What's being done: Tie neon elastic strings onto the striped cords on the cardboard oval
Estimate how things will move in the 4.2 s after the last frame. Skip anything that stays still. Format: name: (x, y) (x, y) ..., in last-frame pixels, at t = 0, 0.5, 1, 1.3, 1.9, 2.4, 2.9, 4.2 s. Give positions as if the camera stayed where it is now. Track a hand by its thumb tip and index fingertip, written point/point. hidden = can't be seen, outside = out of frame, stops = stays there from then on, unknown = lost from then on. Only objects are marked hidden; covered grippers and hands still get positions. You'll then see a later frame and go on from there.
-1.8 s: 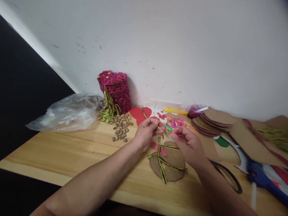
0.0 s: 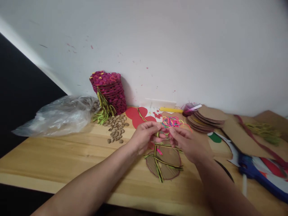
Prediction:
yellow and black striped cord bundle: (158, 134) (122, 151) (155, 137) (166, 140) (129, 147) (130, 147) (128, 148) (122, 150)
left hand: (163, 126)/(163, 128) (172, 135)/(169, 141) (163, 126)/(165, 123) (166, 126)/(170, 133) (173, 135)/(170, 139) (173, 135)/(170, 137) (172, 136)/(169, 139) (170, 135)/(167, 139)
right hand: (170, 129)/(170, 137) (169, 129)/(169, 136) (175, 128)/(181, 138) (169, 131)/(172, 139) (171, 130)/(173, 138) (172, 127)/(178, 138) (172, 127)/(177, 138) (173, 129)/(172, 127)

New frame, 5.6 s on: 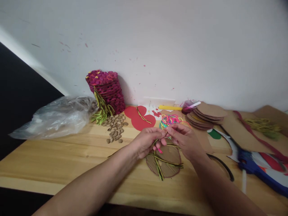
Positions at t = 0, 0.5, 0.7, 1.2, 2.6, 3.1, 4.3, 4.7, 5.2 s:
yellow and black striped cord bundle: (156, 142) (151, 151) (161, 146) (163, 144) (159, 145) (159, 145) (156, 146) (156, 148) (155, 142)
left hand: (167, 133)/(167, 136) (171, 138)/(168, 141) (171, 139)/(170, 142) (171, 136)/(170, 140) (170, 134)/(168, 136) (171, 134)/(168, 137) (169, 135)/(166, 137) (167, 135)/(165, 138) (162, 127)/(160, 130)
right hand: (167, 128)/(167, 131) (167, 131)/(168, 135) (168, 131)/(170, 135) (169, 130)/(169, 133) (169, 128)/(170, 131) (169, 128)/(171, 131) (169, 129)/(172, 131) (169, 128)/(170, 131) (158, 138)/(157, 138)

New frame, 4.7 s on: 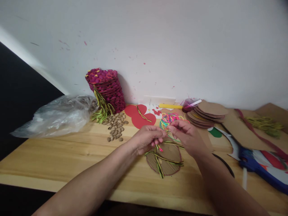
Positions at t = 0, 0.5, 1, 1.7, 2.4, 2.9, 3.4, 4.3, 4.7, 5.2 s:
yellow and black striped cord bundle: (156, 146) (155, 140) (156, 138) (156, 138) (156, 129) (161, 132) (163, 131) (161, 128) (159, 130) (159, 131)
left hand: (167, 133)/(165, 136) (162, 126)/(160, 129) (161, 124)/(160, 125) (162, 123)/(160, 127) (162, 123)/(158, 125) (163, 133)/(162, 136) (167, 131)/(166, 134) (164, 126)/(159, 130) (163, 130)/(159, 132) (162, 132)/(159, 133)
right hand: (169, 126)/(170, 129) (158, 136)/(158, 136) (158, 136)/(156, 134) (158, 141)/(158, 144) (164, 133)/(166, 136) (169, 128)/(168, 130) (164, 129)/(167, 133) (166, 132)/(169, 130) (166, 134)/(162, 128) (167, 131)/(163, 131)

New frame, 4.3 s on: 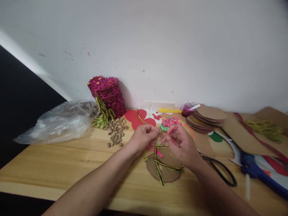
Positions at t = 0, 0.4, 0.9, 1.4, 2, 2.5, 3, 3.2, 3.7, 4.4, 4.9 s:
yellow and black striped cord bundle: (160, 134) (158, 135) (158, 137) (158, 138) (160, 140) (161, 141) (162, 141) (162, 141) (164, 141) (162, 137) (160, 135)
left hand: (163, 132)/(158, 135) (162, 136)/(159, 137) (161, 137)/(159, 139) (162, 135)/(160, 137) (164, 141)/(162, 142) (169, 142)/(167, 144) (170, 142)/(166, 143) (169, 142)/(166, 142) (167, 141)/(166, 142) (165, 135)/(163, 137) (165, 134)/(162, 135)
right hand: (166, 137)/(168, 135) (166, 139)/(161, 133) (167, 137)/(162, 136) (166, 136)/(163, 136) (163, 136)/(162, 138) (165, 135)/(164, 139) (167, 134)/(166, 138) (168, 133)/(167, 138) (168, 132)/(168, 137) (166, 134)/(163, 131) (164, 134)/(163, 130)

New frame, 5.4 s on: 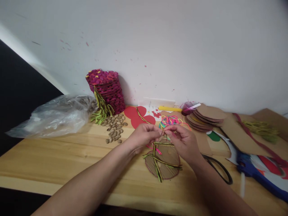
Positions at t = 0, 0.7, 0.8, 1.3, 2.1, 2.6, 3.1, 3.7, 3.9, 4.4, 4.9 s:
yellow and black striped cord bundle: (161, 134) (159, 134) (159, 134) (160, 135) (117, 152) (118, 152) (165, 137) (158, 132) (158, 132) (159, 135) (162, 135)
left hand: (165, 134)/(163, 136) (163, 131)/(160, 133) (163, 131)/(160, 133) (163, 137)/(163, 138) (166, 137)/(166, 141) (166, 141)/(171, 137) (168, 138)/(165, 140) (163, 128)/(159, 131) (162, 129)/(159, 133) (164, 136)/(162, 136) (166, 136)/(163, 137)

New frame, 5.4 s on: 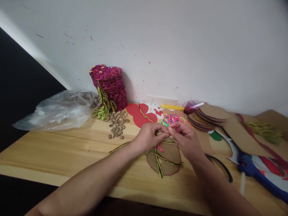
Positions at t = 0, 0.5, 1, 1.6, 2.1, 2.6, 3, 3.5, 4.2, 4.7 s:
yellow and black striped cord bundle: (120, 147) (120, 148) (166, 133) (162, 130) (160, 133) (161, 135) (165, 134) (121, 147) (166, 134) (162, 131)
left hand: (168, 134)/(169, 136) (170, 139)/(173, 141) (170, 135)/(166, 137) (166, 127)/(162, 131) (166, 129)/(162, 132) (166, 132)/(165, 135) (169, 135)/(166, 136) (169, 136)/(171, 137) (169, 134)/(166, 134) (167, 130)/(163, 132)
right hand: (168, 128)/(169, 130) (168, 131)/(170, 133) (170, 131)/(173, 131) (169, 132)/(170, 120) (169, 132)/(165, 130) (170, 131)/(165, 129) (168, 131)/(166, 132) (168, 128)/(172, 130) (170, 133)/(171, 136) (171, 129)/(169, 124)

